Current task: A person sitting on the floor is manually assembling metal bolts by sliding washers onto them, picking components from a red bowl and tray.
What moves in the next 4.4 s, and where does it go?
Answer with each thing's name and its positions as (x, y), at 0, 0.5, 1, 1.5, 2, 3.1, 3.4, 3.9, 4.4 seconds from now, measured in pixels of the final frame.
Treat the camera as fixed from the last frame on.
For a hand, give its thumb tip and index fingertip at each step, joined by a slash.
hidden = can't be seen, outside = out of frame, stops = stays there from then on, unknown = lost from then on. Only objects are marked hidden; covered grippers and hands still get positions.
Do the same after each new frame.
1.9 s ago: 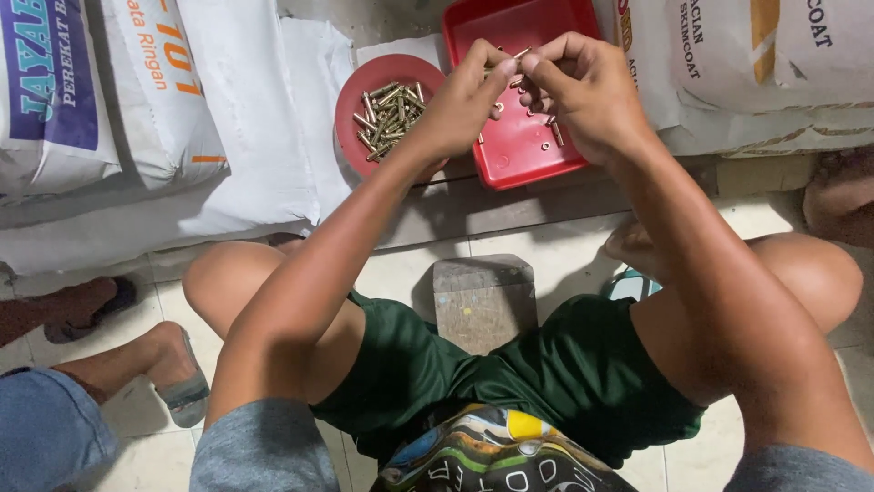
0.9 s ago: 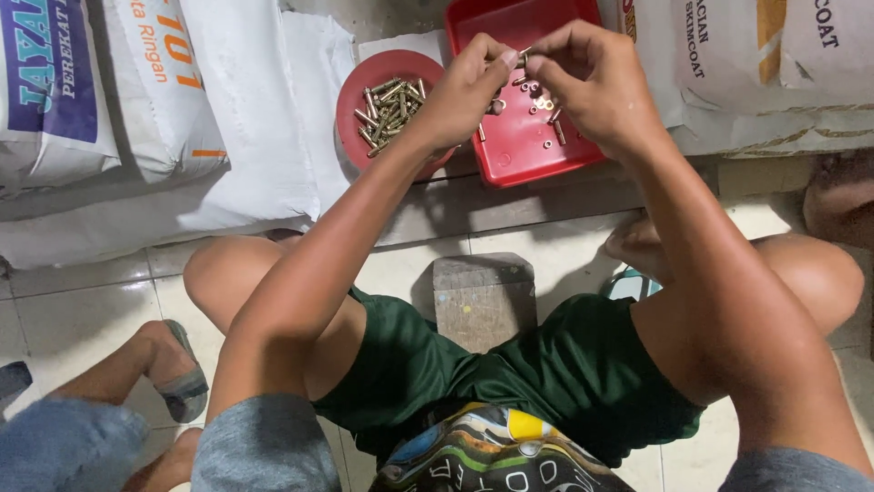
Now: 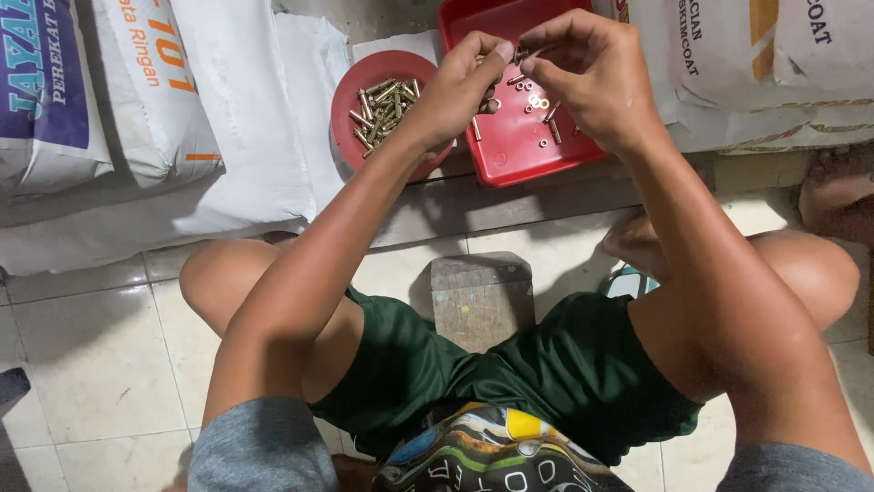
brass anchor bolt: (511, 56) (503, 60) (502, 59) (494, 57) (486, 64) (512, 63) (518, 66) (515, 94) (515, 94)
left hand: (504, 53)/(513, 59) (519, 71)/(512, 63) (516, 68)/(511, 60) (512, 59)/(518, 61) (502, 63)/(505, 69) (501, 61)/(510, 62) (509, 76)/(519, 67) (436, 45)/(428, 11) (386, 143)/(383, 120)
right hand: (528, 69)/(527, 47) (533, 50)/(539, 72) (530, 60)/(534, 49) (526, 57)/(527, 39) (554, 44)/(559, 12) (526, 72)/(521, 51) (544, 68)/(540, 60) (583, 22)/(600, 17) (410, 141)/(403, 122)

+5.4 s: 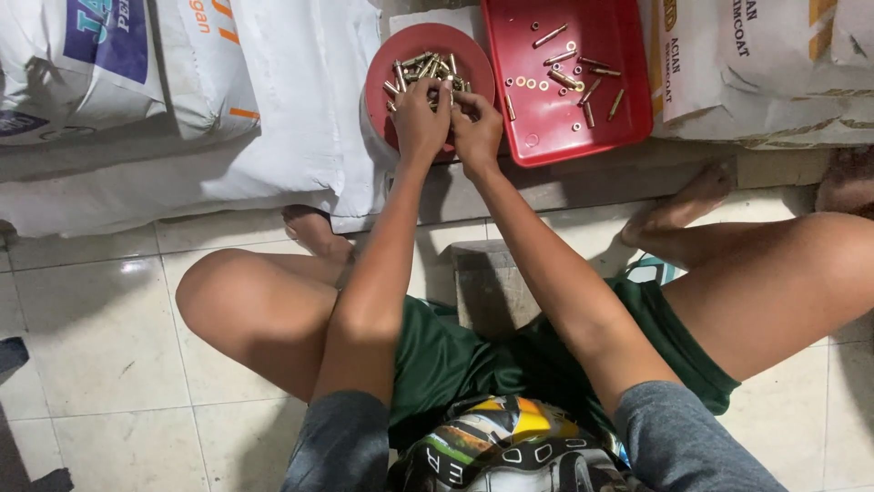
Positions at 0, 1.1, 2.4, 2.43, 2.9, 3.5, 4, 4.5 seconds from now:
brass anchor bolt: (449, 90) (520, 109) (525, 113) (525, 113) (530, 114) (532, 105) stops
left hand: (447, 86)/(443, 92) (515, 117)/(518, 129) (519, 117)/(518, 130) (519, 116)/(518, 130) (522, 116)/(521, 128) (525, 107)/(525, 121) (528, 110)/(531, 122) (531, 107)/(533, 119)
right hand: (454, 109)/(454, 97) (530, 113)/(529, 104) (535, 120)/(532, 104) (537, 117)/(532, 107) (539, 112)/(533, 111) (545, 106)/(545, 86) (546, 108)/(541, 103) (550, 106)/(546, 94)

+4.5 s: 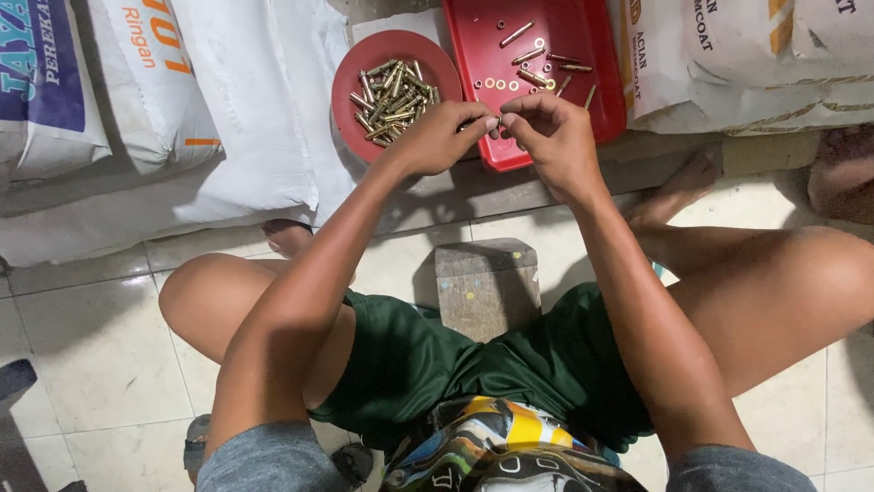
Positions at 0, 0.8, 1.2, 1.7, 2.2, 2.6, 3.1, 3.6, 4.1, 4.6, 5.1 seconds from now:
brass anchor bolt: (494, 122) (500, 111) (497, 111) (497, 109) (502, 107) (503, 104) (504, 104) (505, 108) (511, 106) (511, 102) (510, 95)
left hand: (490, 125)/(495, 135) (493, 113)/(493, 134) (493, 111)/(491, 133) (491, 110)/(491, 130) (497, 109)/(494, 133) (498, 106)/(497, 130) (495, 107)/(499, 127) (501, 109)/(501, 131) (504, 107)/(508, 130) (506, 105)/(507, 128) (504, 94)/(503, 122)
right hand: (510, 122)/(505, 109) (509, 122)/(510, 103) (510, 116)/(506, 123) (510, 120)/(507, 101) (513, 117)/(511, 102) (516, 111)/(511, 98) (522, 110)/(517, 92) (526, 121)/(519, 103) (529, 118)/(523, 102) (525, 102)/(520, 100) (558, 74)/(568, 37)

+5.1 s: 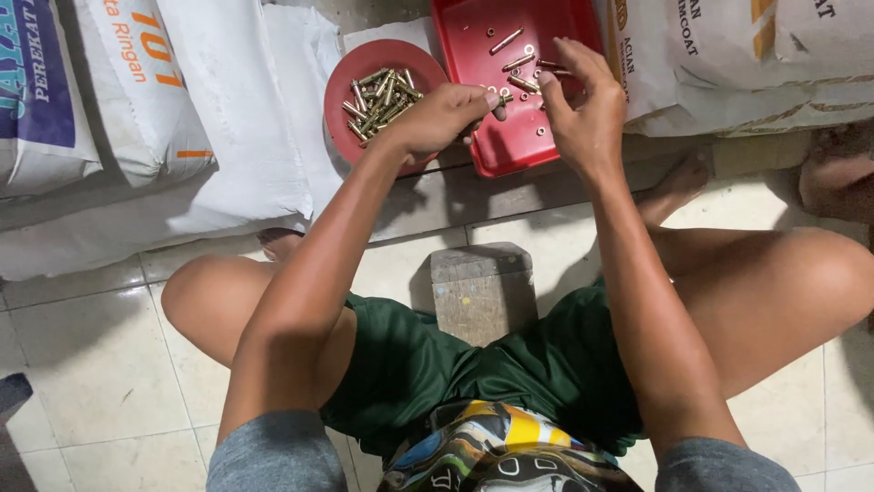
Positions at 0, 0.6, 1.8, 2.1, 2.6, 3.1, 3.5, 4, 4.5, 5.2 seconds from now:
brass anchor bolt: hidden hidden hidden hidden hidden hidden (403, 118) (487, 83) (533, 60) (525, 68)
left hand: (494, 99)/(494, 127) (496, 99)/(499, 127) (396, 120)/(402, 111) (365, 158)/(376, 142) (354, 151)/(367, 135) (362, 137)/(360, 120) (350, 110)/(353, 96) (476, 95)/(486, 82) (521, 69)/(528, 75) (514, 79)/(517, 94)
right hand: (546, 79)/(554, 43) (516, 113)/(515, 93) (539, 78)/(554, 59) (411, 139)/(400, 127) (393, 159)/(395, 139) (394, 148)/(401, 140) (416, 125)/(418, 116) (504, 82)/(507, 87) (549, 52)/(545, 56) (543, 74)/(538, 62)

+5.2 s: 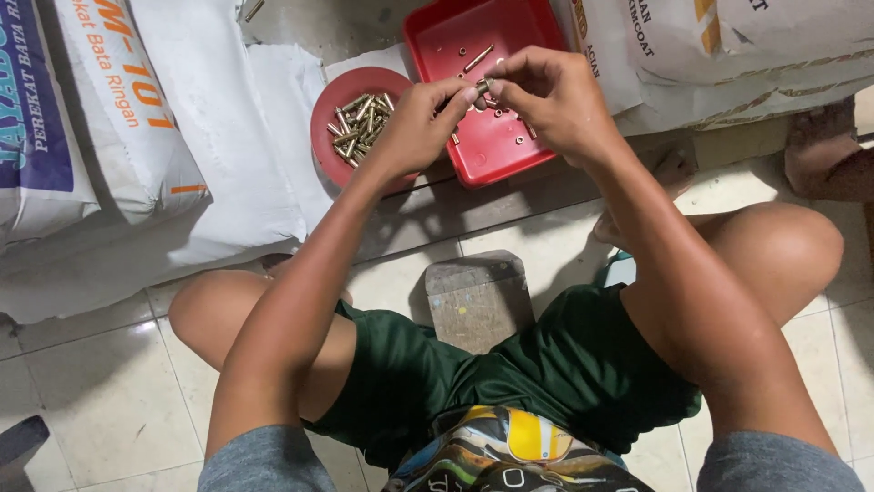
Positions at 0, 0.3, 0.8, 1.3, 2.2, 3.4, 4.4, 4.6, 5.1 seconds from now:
left hand: (470, 98)/(477, 111) (471, 99)/(476, 114) (470, 99)/(477, 111) (454, 85)/(474, 63) (463, 87)/(462, 85) (467, 94)/(475, 111) (467, 89)/(484, 112) (478, 96)/(486, 115) (468, 87)/(481, 111)
right hand: (496, 91)/(490, 81) (495, 93)/(489, 85) (495, 79)/(497, 100) (502, 76)/(491, 87) (496, 88)/(488, 61) (490, 79)/(489, 86) (518, 57)/(519, 26) (497, 98)/(491, 89) (515, 61)/(520, 33)

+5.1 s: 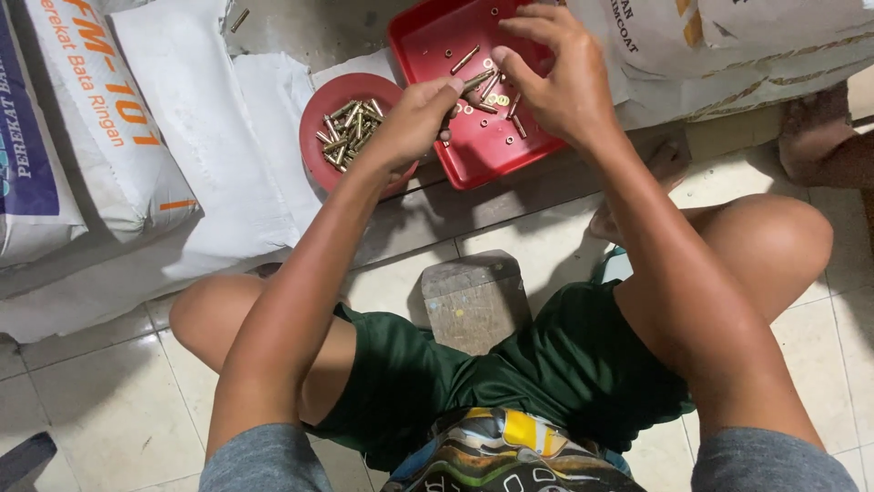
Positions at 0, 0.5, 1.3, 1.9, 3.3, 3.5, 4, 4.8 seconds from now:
brass anchor bolt: (471, 85) (489, 55) hidden hidden hidden hidden hidden hidden
left hand: (456, 84)/(470, 108) (464, 60)/(470, 34) (357, 154)/(356, 137) (353, 147)/(356, 136) (464, 95)/(471, 85) (461, 91)/(469, 95) (463, 99)/(470, 97) (466, 98)/(473, 97)
right hand: (501, 57)/(504, 28) (516, 57)/(508, 40) (403, 155)/(389, 144) (394, 141)/(386, 139) (481, 85)/(478, 79) (485, 70)/(482, 66) (488, 96)/(473, 77) (482, 88)/(484, 88)

